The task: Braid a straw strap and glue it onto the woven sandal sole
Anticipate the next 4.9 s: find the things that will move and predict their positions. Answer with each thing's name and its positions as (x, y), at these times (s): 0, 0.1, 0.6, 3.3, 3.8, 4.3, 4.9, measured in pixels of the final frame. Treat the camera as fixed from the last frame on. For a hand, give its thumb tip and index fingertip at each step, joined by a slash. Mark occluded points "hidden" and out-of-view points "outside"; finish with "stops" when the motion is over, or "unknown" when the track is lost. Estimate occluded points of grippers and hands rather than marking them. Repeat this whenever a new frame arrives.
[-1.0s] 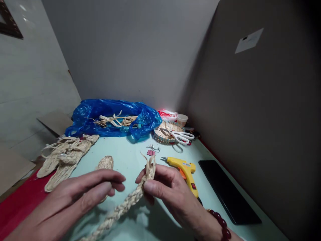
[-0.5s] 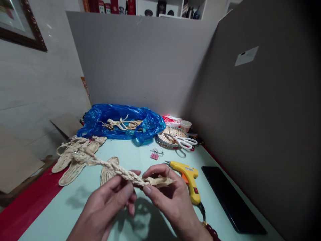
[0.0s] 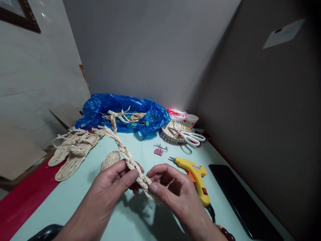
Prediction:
braided straw strap: (130, 161) (130, 162) (130, 163) (153, 170) (154, 170) (152, 169) (147, 172)
left hand: (142, 167)/(144, 169) (145, 173)/(144, 170) (145, 177)/(140, 179) (141, 192)/(148, 188) unknown
right hand: (146, 186)/(148, 180) (145, 187)/(147, 181) (147, 186)/(147, 184) (142, 192)/(145, 185) (146, 180)/(149, 198) (145, 189)/(148, 198) (142, 198)/(150, 199)

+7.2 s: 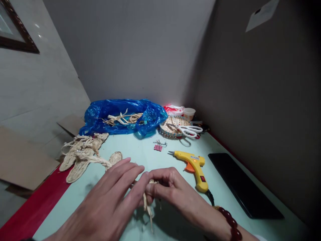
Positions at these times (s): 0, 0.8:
braided straw strap: (111, 168) (130, 199)
left hand: (121, 197)/(145, 183) (134, 201)/(138, 204)
right hand: (147, 188)/(143, 199) (146, 193)/(137, 202)

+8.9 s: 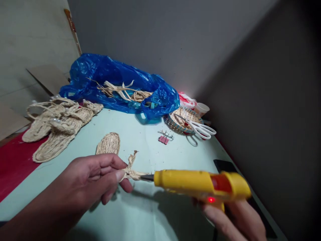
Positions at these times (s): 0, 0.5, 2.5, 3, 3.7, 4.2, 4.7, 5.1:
braided straw strap: (124, 175) (96, 208) (121, 207) (126, 210) (140, 172) (148, 150) (150, 154) (149, 159)
left hand: (130, 174)/(126, 179) (133, 182)/(127, 185) unknown

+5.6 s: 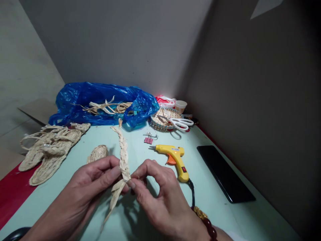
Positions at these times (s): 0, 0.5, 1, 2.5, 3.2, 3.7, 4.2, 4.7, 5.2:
braided straw strap: (124, 159) (123, 155) (122, 154) (111, 162) (116, 159) (118, 159) (120, 149) (107, 163) (113, 160)
left hand: (125, 167)/(123, 168) (128, 175)/(130, 160) (126, 178)/(125, 182) (127, 189)/(117, 204) (126, 177)/(124, 173) unknown
right hand: (129, 184)/(131, 192) (134, 177)/(134, 186) (134, 180)/(134, 186) (135, 189)/(128, 192) (124, 186)/(124, 196) (135, 180)/(138, 188) (140, 173)/(140, 181) (136, 178)/(135, 188) (135, 177)/(137, 188)

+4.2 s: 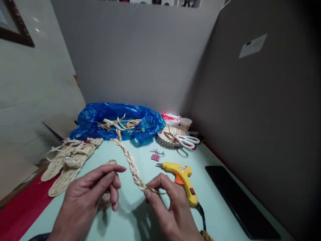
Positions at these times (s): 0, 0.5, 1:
braided straw strap: (132, 165) (121, 178) (125, 175)
left hand: (122, 173)/(123, 170) (120, 173)/(121, 180) (109, 177)/(117, 182)
right hand: (150, 190)/(150, 199) (146, 195)/(144, 206) (144, 194)/(146, 206)

